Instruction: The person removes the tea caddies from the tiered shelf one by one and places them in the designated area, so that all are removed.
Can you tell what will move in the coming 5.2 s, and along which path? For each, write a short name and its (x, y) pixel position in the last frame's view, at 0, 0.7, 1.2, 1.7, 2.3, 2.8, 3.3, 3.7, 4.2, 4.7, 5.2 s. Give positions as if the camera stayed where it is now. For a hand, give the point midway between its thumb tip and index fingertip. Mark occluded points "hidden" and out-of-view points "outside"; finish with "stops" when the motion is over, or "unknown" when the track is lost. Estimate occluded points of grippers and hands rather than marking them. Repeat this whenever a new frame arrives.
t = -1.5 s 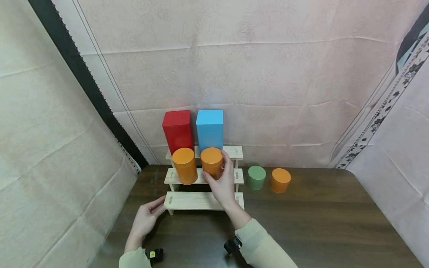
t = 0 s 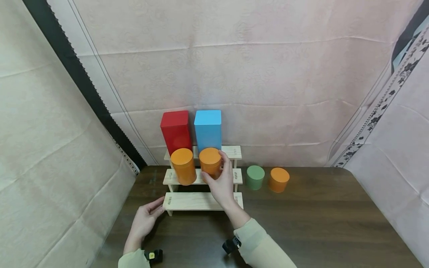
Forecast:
tall orange cylindrical tea caddy: (210, 163) (212, 163) (229, 166) (258, 174) (296, 192) (310, 190) (312, 188) (312, 184) (306, 180) stops
right hand: (209, 161) (211, 161) (230, 163) (261, 172) (299, 191) (312, 186) (315, 183) (314, 180) (307, 175) stops

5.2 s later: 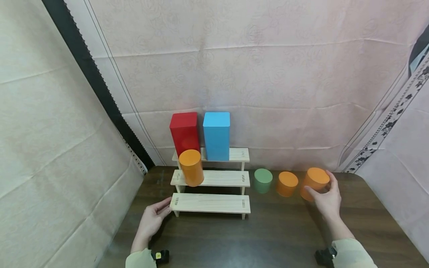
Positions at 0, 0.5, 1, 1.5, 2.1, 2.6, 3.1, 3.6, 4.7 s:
right hand: (315, 178) (316, 179) (316, 179) (318, 180) (322, 179) (323, 176) (305, 175) (278, 174) (256, 173)

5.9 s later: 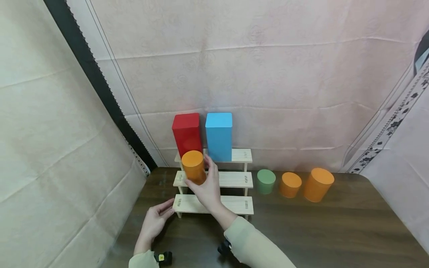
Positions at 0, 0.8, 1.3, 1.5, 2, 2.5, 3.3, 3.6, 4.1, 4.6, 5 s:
tall orange cylindrical tea caddy: (194, 167) (194, 167) (193, 167) (193, 167) (196, 167) (214, 169) (257, 176) (274, 182) (305, 192) (326, 197) (342, 199)
right hand: (194, 167) (192, 166) (192, 166) (192, 166) (195, 166) (214, 168) (259, 177) (277, 182) (308, 191) (329, 197) (345, 199)

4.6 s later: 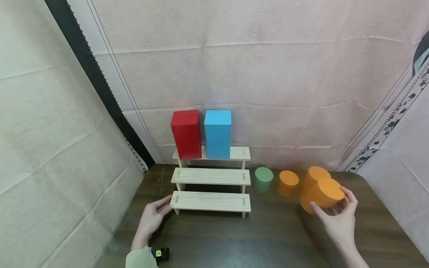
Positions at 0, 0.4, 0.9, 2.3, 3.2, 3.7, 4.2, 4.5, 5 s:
tall orange cylindrical tea caddy: (322, 195) (338, 197) (350, 198) (344, 186) stops
right hand: (325, 196) (341, 197) (355, 197) (348, 184) (351, 185) (352, 185) (351, 185) (353, 183) (357, 180)

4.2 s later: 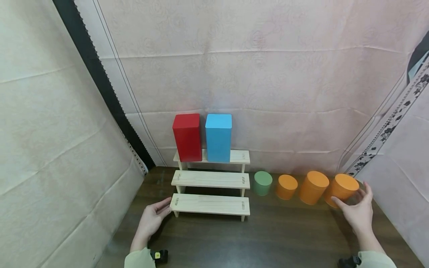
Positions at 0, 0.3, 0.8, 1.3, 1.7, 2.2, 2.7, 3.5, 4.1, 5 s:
right hand: (349, 189) (351, 187) (355, 184) (347, 176) (328, 172) (296, 166) (271, 159) (220, 143) stops

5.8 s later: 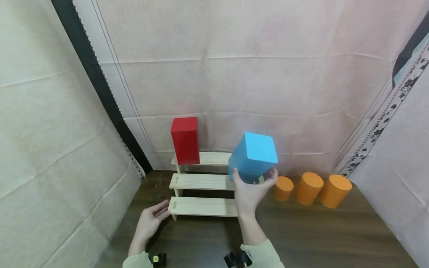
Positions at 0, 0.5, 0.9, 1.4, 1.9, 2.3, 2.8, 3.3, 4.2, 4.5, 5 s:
blue rectangular tea caddy: (253, 159) (278, 182) (283, 194) (280, 200) stops
right hand: (252, 167) (277, 190) (283, 199) (281, 206) (278, 208) (278, 205) (284, 201) (268, 184) (186, 143) stops

